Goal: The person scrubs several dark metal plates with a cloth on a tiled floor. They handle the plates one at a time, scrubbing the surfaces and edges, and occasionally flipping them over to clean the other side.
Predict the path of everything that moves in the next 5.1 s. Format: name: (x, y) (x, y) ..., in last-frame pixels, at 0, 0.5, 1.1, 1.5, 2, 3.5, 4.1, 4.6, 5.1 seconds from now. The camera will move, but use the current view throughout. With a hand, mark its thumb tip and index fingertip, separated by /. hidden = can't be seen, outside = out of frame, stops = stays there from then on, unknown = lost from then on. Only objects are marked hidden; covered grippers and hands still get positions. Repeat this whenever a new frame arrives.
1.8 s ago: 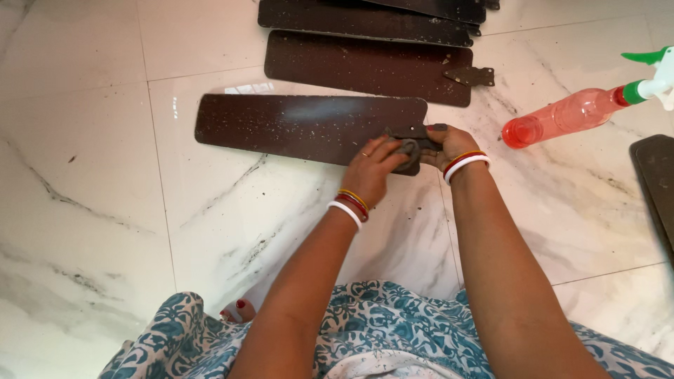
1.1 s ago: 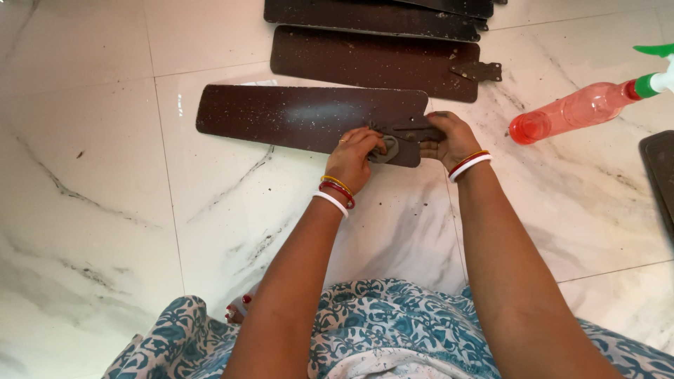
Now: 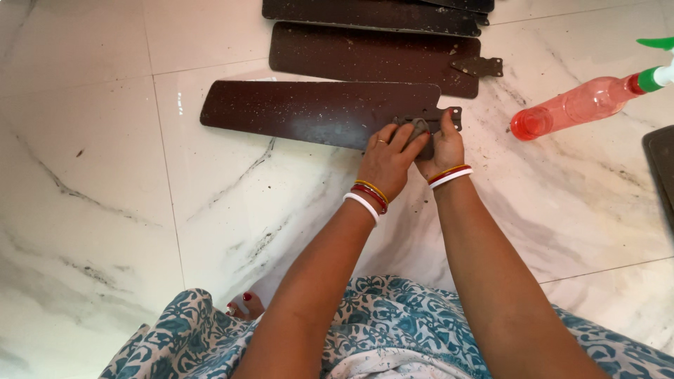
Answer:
small grey scrubbing cloth: (416, 132) (392, 133) (350, 104) (374, 91) (380, 120) (382, 134) (350, 112) (355, 98) (381, 76)
left hand: (403, 154)/(424, 134) (375, 149)/(396, 135) (347, 132)/(361, 107) (368, 111)/(375, 79) (367, 137)/(379, 112) (367, 142)/(382, 123) (353, 132)/(359, 108) (360, 116)/(358, 85) (380, 93)/(382, 63)
right hand: (451, 109)/(418, 107) (448, 114)/(418, 111) (418, 131)/(409, 124) (414, 133)/(405, 124) (434, 119)/(414, 112) (445, 109)/(435, 104) (463, 115)/(441, 107) (463, 122)/(434, 111) (458, 125)/(428, 114)

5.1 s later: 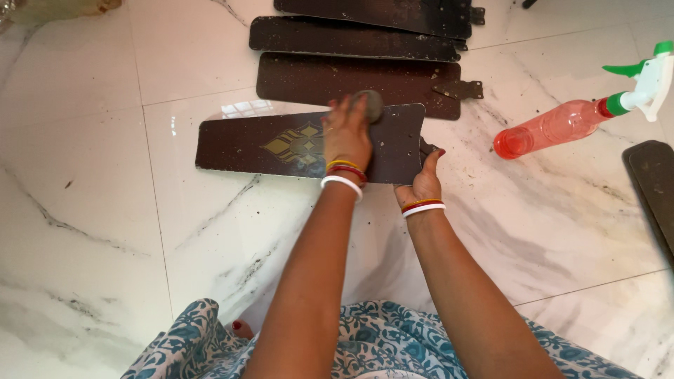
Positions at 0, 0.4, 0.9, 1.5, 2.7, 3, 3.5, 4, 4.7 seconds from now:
dark brown fan blade with gold motif: (313, 144) (326, 142) (333, 140) (337, 141) (358, 147) (365, 151) (363, 154) (357, 160) (352, 159)
small grey scrubbing cloth: (368, 106) (402, 157) (392, 169) (329, 144) (327, 148) (317, 157) (317, 152) (297, 141) (331, 146)
left hand: (368, 122)/(368, 94) (387, 171)/(400, 147) (374, 174)/(398, 163) (333, 160)/(334, 133) (331, 171)/(325, 140) (315, 175)/(315, 145) (307, 171)/(308, 144) (296, 161)/(292, 134) (321, 161)/(322, 135)
right hand: (444, 150)/(415, 139) (454, 147)/(425, 134) (462, 144)/(433, 130) (422, 150)/(405, 142) (381, 161)/(369, 157) (387, 163)/(374, 159) (382, 170)/(375, 166) (372, 179)/(369, 172) (391, 170)/(385, 161)

